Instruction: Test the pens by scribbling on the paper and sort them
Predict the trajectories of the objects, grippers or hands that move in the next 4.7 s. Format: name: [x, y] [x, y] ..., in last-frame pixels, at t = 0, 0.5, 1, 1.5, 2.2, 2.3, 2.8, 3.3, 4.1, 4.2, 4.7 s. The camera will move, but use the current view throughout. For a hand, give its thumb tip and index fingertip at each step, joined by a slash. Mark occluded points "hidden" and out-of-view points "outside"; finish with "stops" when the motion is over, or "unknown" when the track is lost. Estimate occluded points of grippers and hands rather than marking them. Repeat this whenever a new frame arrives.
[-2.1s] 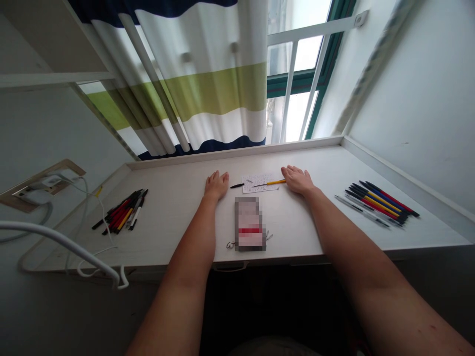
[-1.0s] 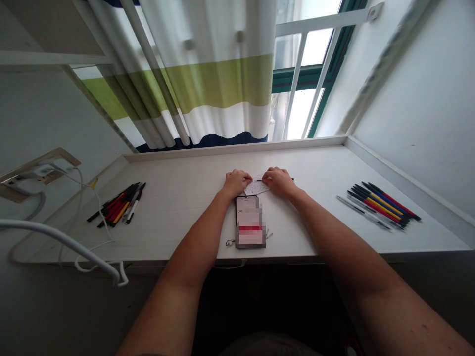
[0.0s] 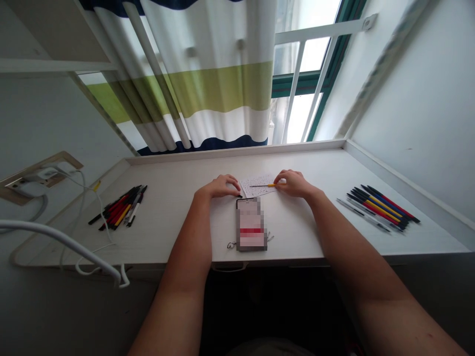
yellow click pen: [278, 184] [277, 185] [274, 185] [264, 184] [263, 180] [262, 180] [263, 180] [262, 179] [262, 175] [265, 172] [279, 155]
black pen tip section: [235, 192] [235, 191] [241, 187] [250, 185] [250, 180] [250, 179] [250, 178] [249, 178] [247, 174] [249, 173] [266, 167]
left hand: [240, 195]/[240, 192] [236, 192]/[237, 192] [244, 189]/[245, 189] [251, 186]/[252, 186] [253, 181]/[257, 179] [253, 182]/[257, 179] [253, 181]/[257, 179] [254, 181]/[257, 178] [254, 175]/[256, 173] [256, 175]/[257, 172] [243, 184]/[242, 178]
right hand: [275, 185]/[273, 187] [272, 185]/[270, 186] [270, 185]/[268, 186] [262, 183]/[259, 185] [259, 180]/[260, 182] [259, 179]/[260, 183] [260, 177]/[262, 184] [260, 179]/[262, 184] [261, 176]/[267, 177] [266, 168]/[268, 169] [288, 127]/[273, 149]

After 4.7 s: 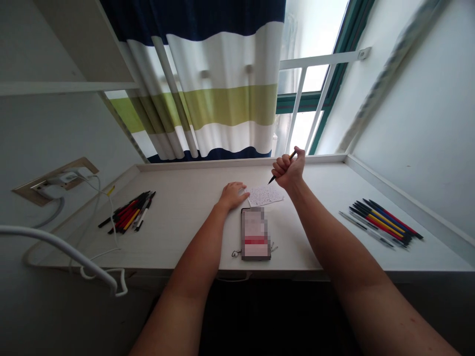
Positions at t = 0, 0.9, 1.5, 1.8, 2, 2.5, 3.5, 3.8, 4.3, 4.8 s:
yellow click pen: [283, 167] [284, 172] [273, 176] [270, 180] [266, 180] [266, 179] [346, 219] [373, 229] [362, 228] [362, 228]
black pen tip section: [272, 179] [272, 183] [260, 178] [258, 184] [257, 186] [258, 186] hidden hidden [340, 215] [340, 215]
left hand: [248, 194]/[246, 188] [247, 193]/[246, 188] [245, 192]/[248, 189] [245, 193]/[248, 189] [245, 194]/[248, 190] [245, 193]/[248, 190] [327, 211]/[328, 216] [356, 221]/[358, 222] [170, 206]/[175, 206] [132, 232]/[139, 226]
right hand: [292, 143]/[278, 162] [293, 149]/[288, 168] [275, 162]/[268, 174] [256, 174]/[259, 183] [254, 182]/[256, 187] [255, 178]/[257, 185] [343, 221]/[339, 223] [368, 230]/[360, 232] [185, 209]/[181, 209] [137, 219]/[143, 218]

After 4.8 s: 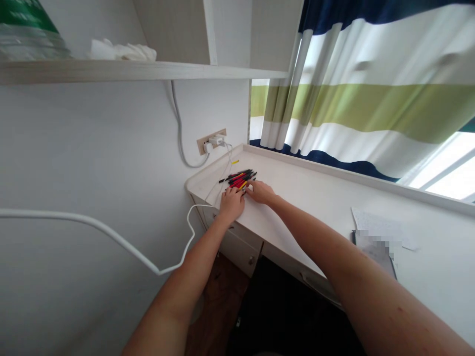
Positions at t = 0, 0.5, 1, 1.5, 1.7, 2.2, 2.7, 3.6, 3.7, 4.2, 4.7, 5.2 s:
clear white click pen: [259, 186] [268, 187] [460, 232] outside outside outside outside outside outside outside outside outside
black pen tip section: [257, 178] [259, 182] [388, 196] [392, 204] [394, 206] [390, 206] [391, 210] [359, 207] [357, 210] [360, 208] [357, 208] hidden
left hand: [243, 197]/[245, 194] [253, 195]/[255, 191] [411, 191]/[407, 196] [412, 198]/[407, 202] [411, 200]/[407, 204] [408, 202]/[402, 203] [412, 208]/[401, 209] [364, 209]/[363, 208] [362, 213]/[364, 212] [361, 215]/[360, 217] [340, 199]/[339, 194] [386, 226]/[385, 229]
right hand: [247, 188]/[247, 188] [267, 191]/[264, 189] [419, 214]/[392, 222] [423, 221]/[410, 221] [423, 218]/[408, 221] [409, 215]/[404, 222] [408, 218]/[403, 219] [410, 222]/[397, 220] [403, 223]/[391, 221] [396, 225]/[386, 223] [437, 226]/[422, 222] [394, 227]/[384, 226]

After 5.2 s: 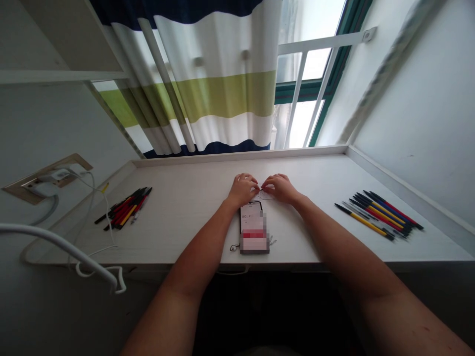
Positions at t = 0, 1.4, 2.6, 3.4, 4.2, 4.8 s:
clear white click pen: [285, 184] [285, 184] [285, 184] [268, 187] [259, 188] [260, 187]
left hand: [259, 190]/[260, 192] [236, 186]/[237, 186] [243, 189]/[243, 190] stops

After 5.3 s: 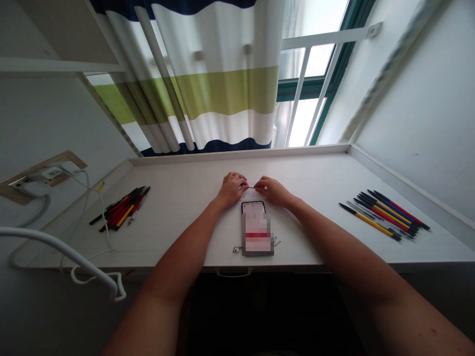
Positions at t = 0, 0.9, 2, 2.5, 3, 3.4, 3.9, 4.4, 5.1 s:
clear white click pen: [266, 188] [270, 184] [265, 184] [263, 187] [264, 186] [263, 185] [262, 185] [263, 185] [283, 164]
black pen tip section: [243, 184] [241, 183] [247, 183] [249, 184] [248, 183] [249, 183] [249, 184] [250, 183] [266, 177]
left hand: [248, 187]/[249, 189] [238, 185]/[240, 183] [243, 185]/[246, 183] [250, 187]/[252, 185] [249, 186]/[251, 184] [250, 185]/[251, 183] [249, 185]/[250, 183] [251, 184]/[251, 182] [240, 189]/[240, 183]
right hand: [257, 189]/[253, 190] [263, 184]/[259, 186] [257, 185]/[253, 186] [259, 185]/[252, 182] [257, 186]/[256, 185] [258, 185]/[258, 188] [256, 186]/[258, 189] [259, 185]/[260, 186] [293, 141]/[276, 157]

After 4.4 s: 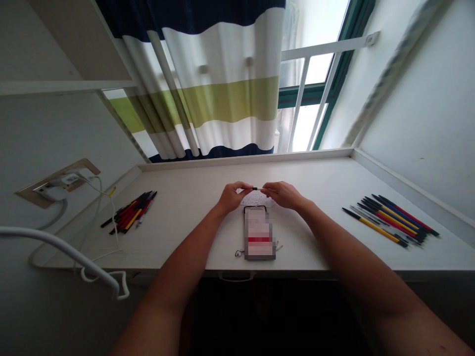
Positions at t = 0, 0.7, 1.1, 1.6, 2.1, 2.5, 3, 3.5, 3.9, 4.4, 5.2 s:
clear white click pen: [264, 190] [284, 169] [283, 169] [285, 169] [282, 173] [280, 179] [275, 178] [273, 175] [294, 173] [371, 227] hidden
black pen tip section: [252, 188] [268, 182] [268, 183] [271, 183] [269, 184] [266, 186] [266, 188] [272, 189] [279, 182] hidden hidden
left hand: [253, 188]/[253, 187] [243, 193]/[243, 188] [243, 192]/[243, 186] [243, 192]/[243, 186] [248, 196]/[246, 189] [248, 196]/[246, 188] [248, 196]/[246, 189] [246, 186]/[245, 180] [282, 187]/[284, 185] [358, 216]/[354, 222] [154, 223]/[154, 217]
right hand: [260, 190]/[262, 191] [293, 147]/[277, 163] [299, 150]/[283, 166] [286, 149]/[281, 165] [267, 170]/[268, 180] [263, 176]/[264, 187] [263, 183]/[265, 191] [265, 176]/[273, 161] [294, 171]/[301, 167] [378, 230]/[374, 235] [161, 217]/[154, 211]

